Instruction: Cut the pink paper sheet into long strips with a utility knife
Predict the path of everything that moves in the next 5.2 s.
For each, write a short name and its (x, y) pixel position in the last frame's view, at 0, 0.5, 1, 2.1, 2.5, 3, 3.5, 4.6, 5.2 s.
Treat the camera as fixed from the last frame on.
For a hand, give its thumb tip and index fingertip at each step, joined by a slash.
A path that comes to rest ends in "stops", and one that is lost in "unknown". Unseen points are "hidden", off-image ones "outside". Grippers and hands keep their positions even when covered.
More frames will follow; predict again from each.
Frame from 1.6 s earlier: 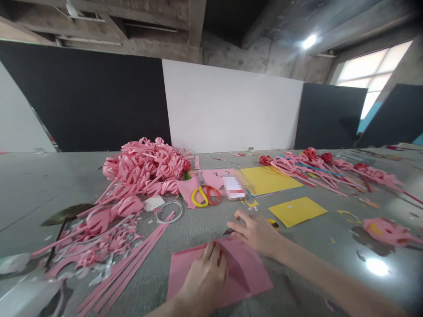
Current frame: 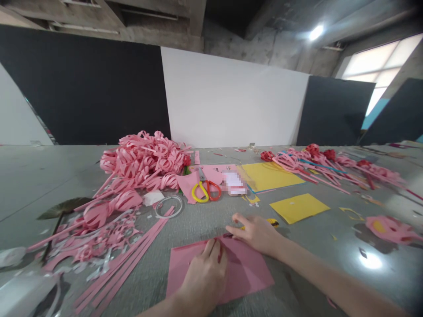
pink paper sheet: (225, 268) (225, 268) (225, 268) (229, 261) stops
yellow and black utility knife: (252, 226) (253, 225) (257, 225) (262, 220) (256, 223) (253, 221) (250, 224) stops
left hand: (218, 262)/(225, 252) (217, 263)/(225, 251) (217, 262)/(225, 251) (217, 273)/(226, 254) (213, 261)/(223, 246) (218, 264)/(224, 246) (219, 265)/(224, 247) (214, 266)/(223, 247) (212, 268)/(223, 247)
right hand: (235, 233)/(230, 229) (237, 233)/(230, 228) (239, 233)/(233, 228) (243, 221)/(235, 213) (237, 228)/(229, 221) (238, 224)/(230, 218) (237, 229)/(228, 224) stops

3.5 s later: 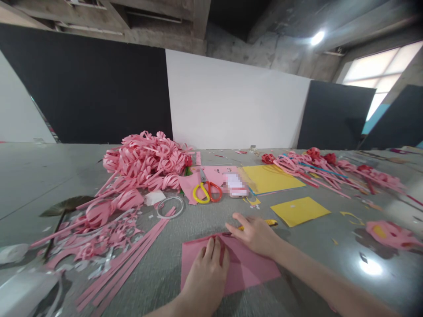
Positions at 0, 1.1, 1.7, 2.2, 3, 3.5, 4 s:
right hand: (238, 230)/(229, 225) (236, 230)/(229, 227) (235, 231)/(230, 228) (235, 232)/(231, 227) (236, 231)/(232, 229) (238, 230)/(234, 229) (241, 230)/(237, 229)

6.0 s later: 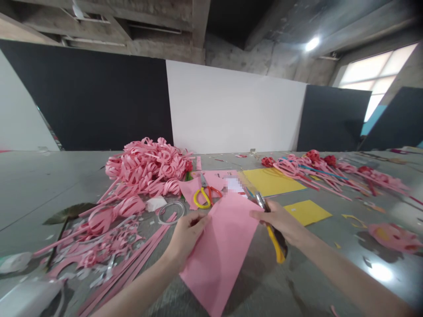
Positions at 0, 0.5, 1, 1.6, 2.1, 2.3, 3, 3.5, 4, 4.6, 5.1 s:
pink paper sheet: (221, 247) (226, 245) (228, 241) (231, 282) (233, 282) (234, 277) (238, 271) stops
yellow and black utility knife: (271, 228) (270, 240) (271, 240) (271, 220) (266, 253) (270, 246) (255, 228) (252, 233) stops
left hand: (210, 217)/(210, 227) (212, 218)/(211, 227) (215, 223)/(216, 223) (216, 249)/(229, 247) (215, 280)/(221, 266) (217, 287)/(223, 263) (223, 284)/(228, 259) (225, 282)/(228, 259) (227, 286)/(228, 260) (226, 286)/(228, 261) (224, 285)/(228, 260)
right hand: (248, 213)/(250, 209) (246, 221)/(246, 214) (247, 219)/(247, 211) (250, 211)/(253, 207) (241, 243)/(244, 238) (240, 233)/(247, 221) (242, 233)/(232, 231) (239, 240)/(226, 236) (239, 239)/(225, 236) (240, 239)/(227, 236) (240, 237)/(228, 236)

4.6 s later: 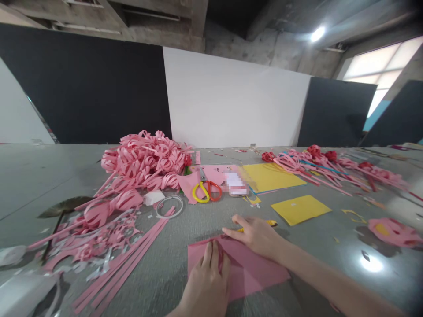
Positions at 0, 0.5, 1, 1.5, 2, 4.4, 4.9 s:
pink paper sheet: (237, 265) (237, 265) (236, 266) (228, 267) (232, 249) (239, 273) (243, 264)
yellow and black utility knife: (252, 227) (253, 227) (256, 225) (261, 216) (267, 232) (264, 214) (254, 220)
left hand: (224, 279)/(227, 254) (222, 278)/(226, 253) (223, 281)/(226, 255) (209, 243)/(218, 241) (214, 224)/(218, 222) (211, 267)/(219, 263) (221, 269)/(222, 251)
right hand: (239, 234)/(225, 230) (239, 232)/(227, 230) (241, 230)/(230, 229) (247, 212)/(238, 204) (244, 214)/(246, 213) (259, 201)/(260, 202) (242, 223)/(234, 222)

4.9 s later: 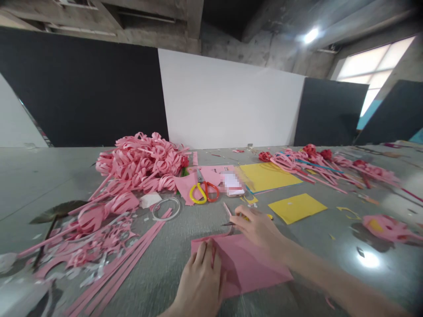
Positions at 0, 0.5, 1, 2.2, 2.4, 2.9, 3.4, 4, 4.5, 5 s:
pink paper sheet: (241, 264) (241, 264) (240, 263) (240, 264) (240, 264) (240, 264) (240, 263) (240, 265) (231, 272) (229, 275)
yellow and black utility knife: (251, 220) (245, 228) (245, 228) (246, 226) (246, 226) (248, 226) (249, 226) (258, 223) (252, 254) (251, 261)
left hand: (219, 270)/(220, 252) (219, 272)/(220, 250) (219, 271)/(221, 250) (217, 272)/(220, 251) (217, 271)/(220, 251) (217, 273)/(219, 251) (216, 273)/(220, 252) (216, 267)/(221, 257) (201, 241)/(211, 240) (210, 238)/(212, 243)
right hand: (239, 223)/(231, 223) (234, 233)/(216, 231) (234, 234)/(216, 230) (236, 232)/(218, 230) (236, 232)/(218, 231) (236, 232)/(220, 231) (237, 232)/(222, 231) (245, 224)/(231, 222) (231, 224)/(232, 232) (229, 228)/(231, 235)

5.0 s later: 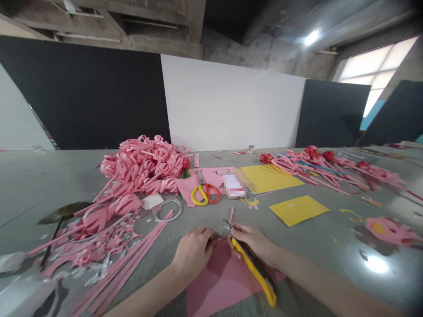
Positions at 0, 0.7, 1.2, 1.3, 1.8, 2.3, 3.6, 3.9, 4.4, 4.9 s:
pink paper sheet: (230, 276) (230, 277) (230, 277) (230, 277) (230, 275) (235, 270) (245, 263) stops
yellow and black utility knife: (252, 262) (252, 262) (252, 264) (252, 263) (252, 264) (249, 255) (245, 230) (245, 229) stops
left hand: (211, 239)/(213, 244) (213, 239)/(214, 242) (212, 236)/(212, 240) (212, 236)/(210, 241) (204, 241)/(208, 241) (214, 284)/(212, 258) (232, 285)/(224, 252) stops
right hand: (230, 230)/(232, 237) (229, 230)/(231, 237) (229, 231)/(230, 238) (229, 231)/(230, 238) (229, 230)/(230, 237) (232, 223)/(232, 233) (236, 235)/(218, 230) stops

